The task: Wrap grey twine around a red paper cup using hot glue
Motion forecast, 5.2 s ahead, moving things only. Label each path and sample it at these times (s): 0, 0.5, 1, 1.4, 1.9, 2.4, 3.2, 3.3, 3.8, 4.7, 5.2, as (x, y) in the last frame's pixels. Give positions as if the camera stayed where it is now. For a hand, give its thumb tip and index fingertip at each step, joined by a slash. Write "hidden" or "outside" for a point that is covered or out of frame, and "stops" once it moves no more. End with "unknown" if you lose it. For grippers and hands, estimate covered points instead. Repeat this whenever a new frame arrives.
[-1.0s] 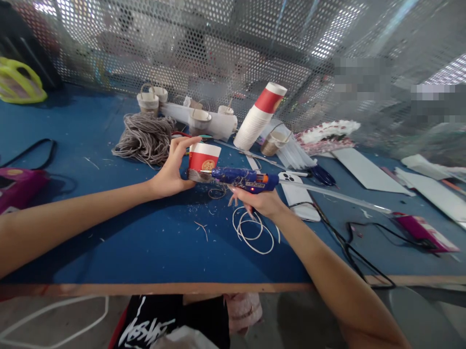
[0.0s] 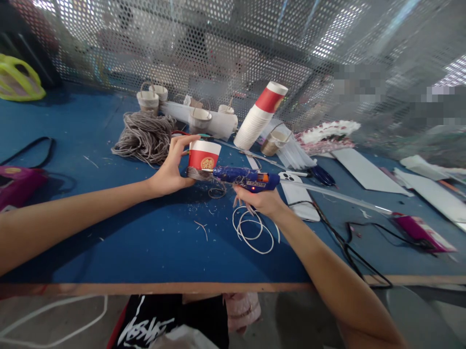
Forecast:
left hand: (199, 180)/(199, 139) (199, 180)/(195, 138) (200, 179)/(195, 137) (200, 179)/(194, 135) (197, 180)/(191, 134) (195, 181)/(190, 133) (199, 178)/(192, 134) (199, 177)/(195, 136) (200, 181)/(205, 143) (196, 183)/(208, 148) (197, 182)/(208, 148)
right hand: (232, 188)/(239, 195) (235, 187)/(246, 196) (237, 188)/(248, 193) (239, 187)/(251, 192) (240, 187)/(254, 191) (241, 188)/(257, 191) (240, 187)/(248, 172) (250, 191)/(247, 167) (213, 192)/(233, 193) (229, 183)/(238, 180) (211, 196)/(232, 179)

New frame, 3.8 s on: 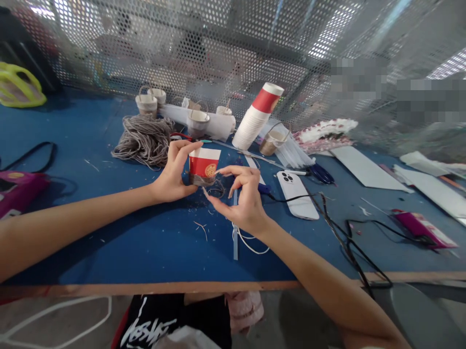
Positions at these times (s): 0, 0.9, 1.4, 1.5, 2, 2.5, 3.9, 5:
grey twine strand: (216, 189) (217, 187) (218, 186) (219, 186) (222, 185) (224, 184) stops
right hand: (212, 193)/(231, 193) (227, 184)/(236, 180) (210, 196)/(230, 180) (209, 195)/(230, 179) (212, 187)/(236, 177) (216, 186)/(239, 178) stops

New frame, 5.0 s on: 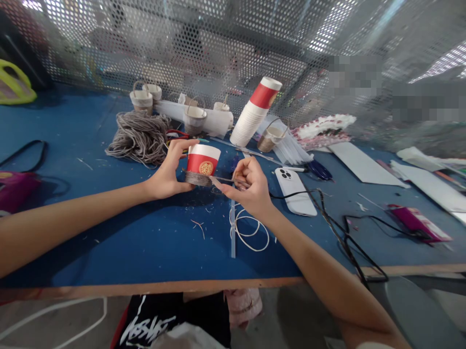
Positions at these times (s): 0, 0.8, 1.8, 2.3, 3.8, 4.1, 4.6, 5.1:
red paper cup with twine-wrapped base: (202, 165) (203, 164) (204, 164) (204, 164) (204, 162) (205, 161) (204, 161) (185, 147)
grey twine strand: (223, 179) (224, 180) (225, 179) (225, 179) (223, 180) (223, 179) (220, 181) (211, 181)
left hand: (195, 186)/(198, 143) (194, 186)/(197, 143) (198, 188)/(198, 144) (197, 188)/(198, 144) (198, 189)/(197, 146) (197, 190)/(197, 146) (196, 189)/(196, 144) (176, 161)/(179, 126)
right hand: (216, 185)/(239, 173) (221, 183)/(238, 175) (219, 184)/(240, 174) (219, 182)/(240, 175) (223, 176)/(238, 179) (223, 175)/(236, 181) (218, 183)/(229, 179) (244, 185)/(248, 169)

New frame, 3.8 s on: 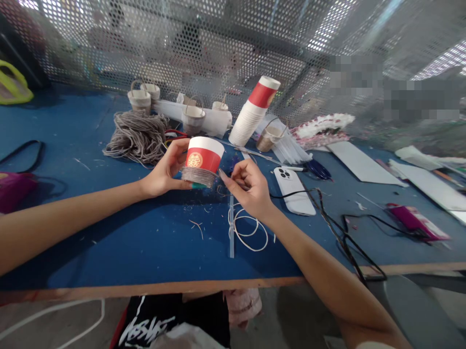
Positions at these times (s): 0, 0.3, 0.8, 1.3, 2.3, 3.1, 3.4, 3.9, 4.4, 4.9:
red paper cup with twine-wrapped base: (202, 162) (203, 161) (202, 161) (183, 147) (193, 162) (192, 162) (193, 162) stops
grey twine strand: (221, 179) (221, 178) (218, 181) (208, 180) (207, 189) stops
left hand: (196, 189)/(195, 145) (195, 190)/(195, 145) (195, 189)/(194, 144) (174, 161)/(177, 125) (174, 173)/(195, 142) (174, 172)/(194, 142) (174, 172)/(194, 142) (173, 173)/(195, 142) (177, 178)/(197, 144) (179, 180)/(198, 145)
right hand: (221, 176)/(236, 179) (221, 175)/(234, 181) (217, 183)/(227, 179) (243, 184)/(246, 168) (221, 202)/(220, 185) (220, 200)/(218, 194) (222, 198)/(220, 195) (225, 190)/(222, 187) (215, 197)/(200, 174) (215, 198)/(200, 175)

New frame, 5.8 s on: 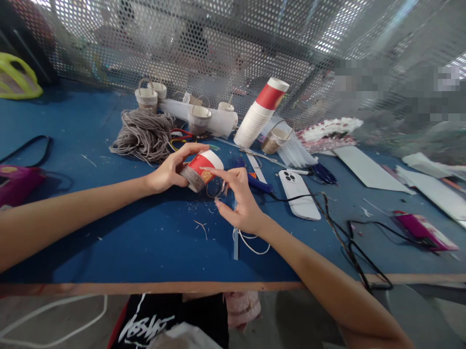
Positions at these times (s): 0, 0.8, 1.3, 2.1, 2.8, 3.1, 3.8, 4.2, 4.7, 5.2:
red paper cup with twine-wrapped base: (202, 170) (209, 164) (212, 169) (214, 171) (213, 171) (214, 171) (213, 171) (213, 173) (212, 174) (214, 170)
left hand: (186, 183)/(207, 149) (199, 189)/(207, 143) (203, 194)/(211, 143) (200, 192)/(210, 149) (198, 192)/(210, 151) (199, 192)/(210, 150) (199, 192)/(210, 150) (199, 193)/(211, 151) (199, 194)/(210, 155) (202, 191)/(209, 151)
right hand: (219, 198)/(206, 170) (211, 205)/(232, 152) (216, 196)/(234, 154) (220, 194)/(218, 201) (216, 194)/(223, 191) (216, 193)/(224, 186) (218, 193)/(225, 185) (216, 193)/(215, 194) (212, 197)/(217, 199) (214, 191)/(224, 196)

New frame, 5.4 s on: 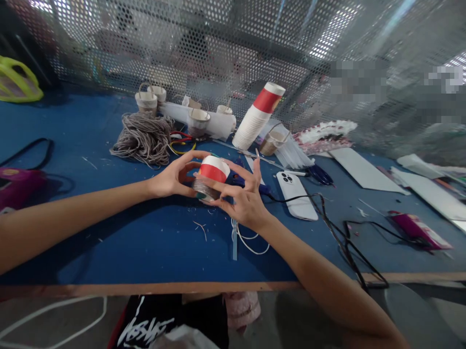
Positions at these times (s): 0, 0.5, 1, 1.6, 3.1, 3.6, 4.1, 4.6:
red paper cup with twine-wrapped base: (211, 177) (213, 174) (211, 177) (212, 174) (215, 174) (214, 176) (208, 157) (206, 158)
blue hot glue gun: (240, 180) (240, 180) (240, 180) (240, 180) (240, 180) (240, 180) (240, 180) (254, 178)
left hand: (199, 197)/(211, 158) (201, 193)/(210, 155) (202, 195)/(212, 159) (200, 194)/(209, 156) (199, 198)/(208, 159) (198, 198)/(209, 159) (202, 179)/(193, 142) (201, 180)/(191, 141)
right hand: (209, 196)/(211, 192) (213, 191)/(220, 189) (210, 196)/(212, 186) (214, 194)/(220, 188) (217, 194)/(226, 187) (212, 197)/(222, 191) (242, 170)/(255, 159) (239, 179)/(241, 167)

